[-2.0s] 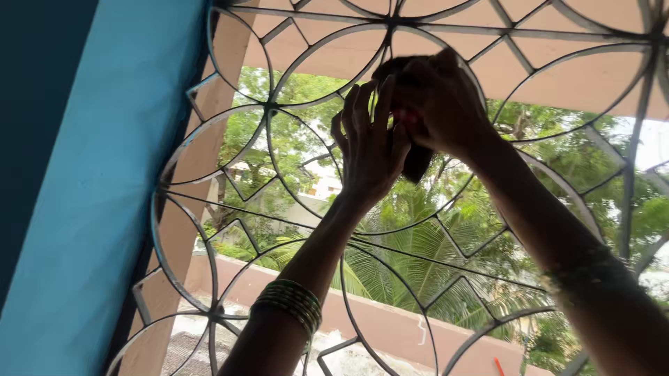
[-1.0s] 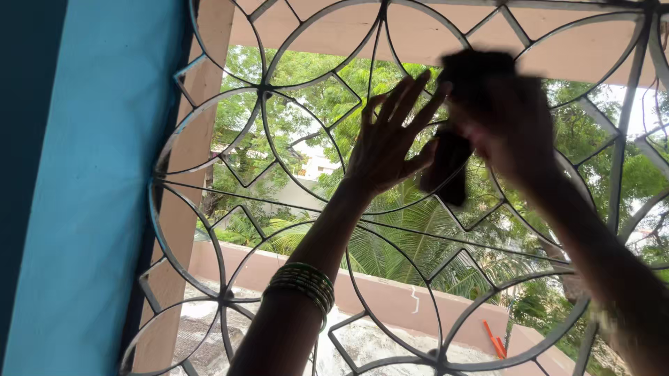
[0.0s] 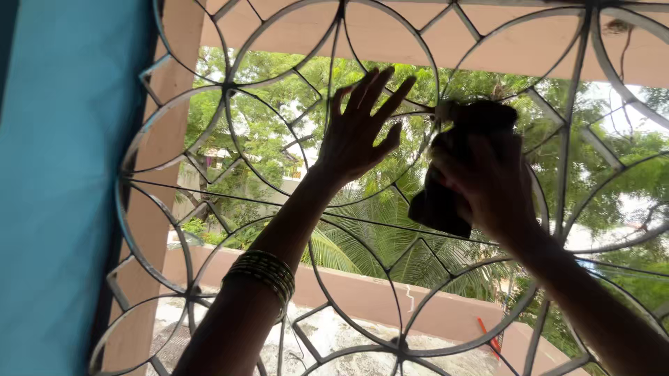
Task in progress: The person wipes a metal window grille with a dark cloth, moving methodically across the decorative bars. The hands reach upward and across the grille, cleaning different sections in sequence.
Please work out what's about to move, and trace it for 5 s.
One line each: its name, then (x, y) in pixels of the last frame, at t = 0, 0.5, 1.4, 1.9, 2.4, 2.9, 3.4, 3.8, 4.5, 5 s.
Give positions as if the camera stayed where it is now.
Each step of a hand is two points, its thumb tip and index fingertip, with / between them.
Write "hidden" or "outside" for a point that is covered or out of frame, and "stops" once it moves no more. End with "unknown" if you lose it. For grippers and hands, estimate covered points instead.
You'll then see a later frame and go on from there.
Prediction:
dark cloth: (465, 157) (499, 111) hidden hidden outside (411, 68) (434, 103) (465, 78) (511, 218) (521, 115)
left hand: (402, 125)/(410, 81) (445, 106)/(446, 58) (445, 52)/(429, 3) (415, 35)/outside (385, 32)/outside (383, 64)/(375, 20) (421, 133)/(420, 102) (490, 94)/(489, 40) (512, 231)/(525, 147) (528, 98)/(517, 84)
right hand: (450, 159)/(448, 135) (496, 119)/(516, 89) unknown

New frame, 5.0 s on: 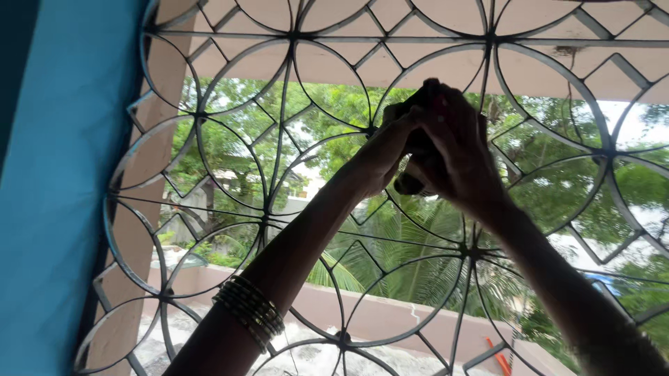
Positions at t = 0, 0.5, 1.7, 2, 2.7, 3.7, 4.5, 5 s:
dark cloth: (423, 134) (433, 204) (451, 183) (399, 123) (345, 123) (282, 160) (313, 184) (269, 223)
left hand: (428, 120)/(429, 109) (474, 161)/(485, 111) (451, 212)/(478, 155) (412, 184)/(423, 135) (337, 150)/(348, 97) (259, 192)/(263, 153) (280, 222)/(278, 184) (267, 250)/(265, 211)
right hand: (407, 163)/(417, 110) (433, 176)/(435, 160) (458, 192)/(461, 168) (401, 172)/(409, 148) (334, 144)/(336, 124) (253, 193)/(255, 175) (274, 223)/(273, 204) (279, 251)/(271, 234)

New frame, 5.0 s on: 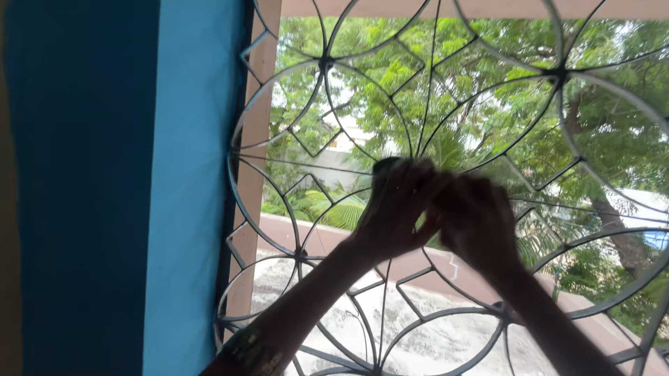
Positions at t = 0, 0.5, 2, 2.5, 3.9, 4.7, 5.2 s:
dark cloth: (434, 186) (405, 242) (574, 263) (568, 317) outside outside (504, 340)
left hand: (433, 216)/(444, 173) (419, 281)/(434, 241) (574, 274)/(587, 239) (522, 351)/(543, 331) outside outside (487, 356)/(496, 337)
right hand: (437, 216)/(432, 198) (416, 276)/(413, 259) (570, 271)/(576, 259) (546, 370)/(530, 348) outside outside outside/(503, 366)

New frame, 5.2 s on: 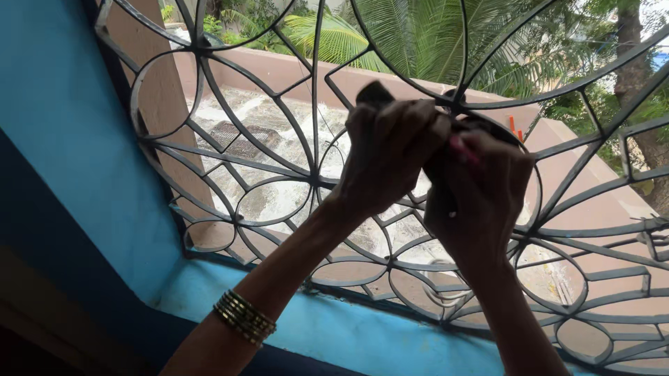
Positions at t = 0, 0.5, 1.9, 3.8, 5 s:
dark cloth: (444, 136) (363, 212) (260, 69) hidden hidden
left hand: (423, 156)/(436, 133) (328, 215)/(337, 200) (246, 50)/(233, 15) unknown
right hand: (441, 183)/(434, 161) (336, 229)/(330, 219) (236, 53)/(233, 39) unknown

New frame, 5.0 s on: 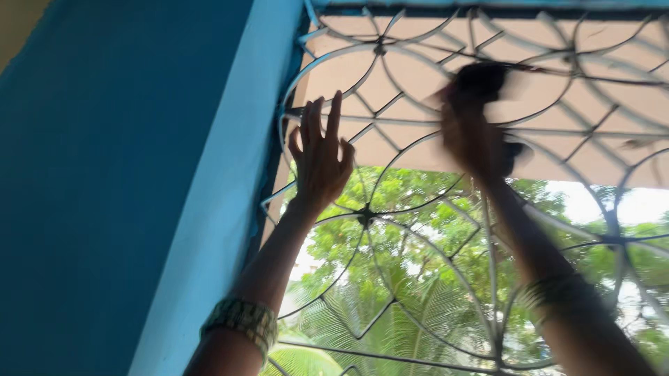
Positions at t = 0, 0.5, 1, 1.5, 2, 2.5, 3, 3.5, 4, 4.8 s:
dark cloth: (483, 92) (623, 104) (564, 118) outside (610, 124) outside (565, 130) (458, 111) (410, 154) (348, 132)
left hand: (345, 142)/(337, 92) (481, 145)/(482, 96) (623, 169)/(627, 118) (628, 176)/(636, 131) (586, 157)/(583, 112) (595, 165)/(597, 112) (504, 162)/(513, 111) (415, 153)/(418, 109) (401, 151)/(407, 109) (331, 149)/(323, 116)
right hand: (444, 114)/(438, 94) (579, 133)/(570, 109) (526, 187)/(536, 144) outside (568, 178)/(569, 149) (626, 166)/(629, 142) (492, 150)/(502, 119) (417, 149)/(424, 112) (360, 193)/(355, 161) (301, 147)/(304, 130)

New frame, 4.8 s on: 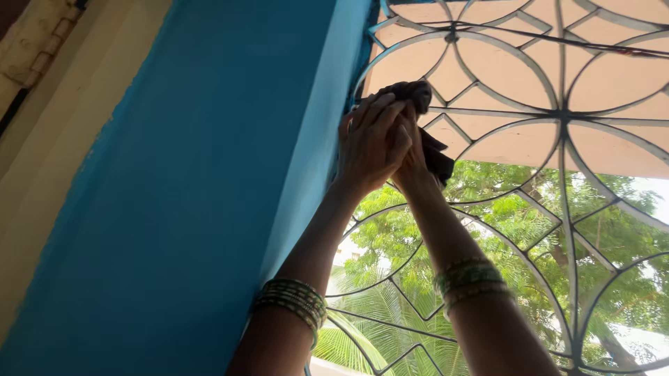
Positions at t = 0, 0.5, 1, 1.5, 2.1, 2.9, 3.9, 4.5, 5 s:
dark cloth: (416, 120) (435, 203) (513, 201) (596, 218) outside outside outside outside outside
left hand: (402, 137)/(396, 105) (424, 215)/(418, 203) (624, 239)/(610, 205) outside outside outside outside outside outside
right hand: (367, 134)/(370, 118) (382, 235)/(371, 210) (515, 249)/(514, 213) (628, 252)/(632, 214) outside outside outside outside outside

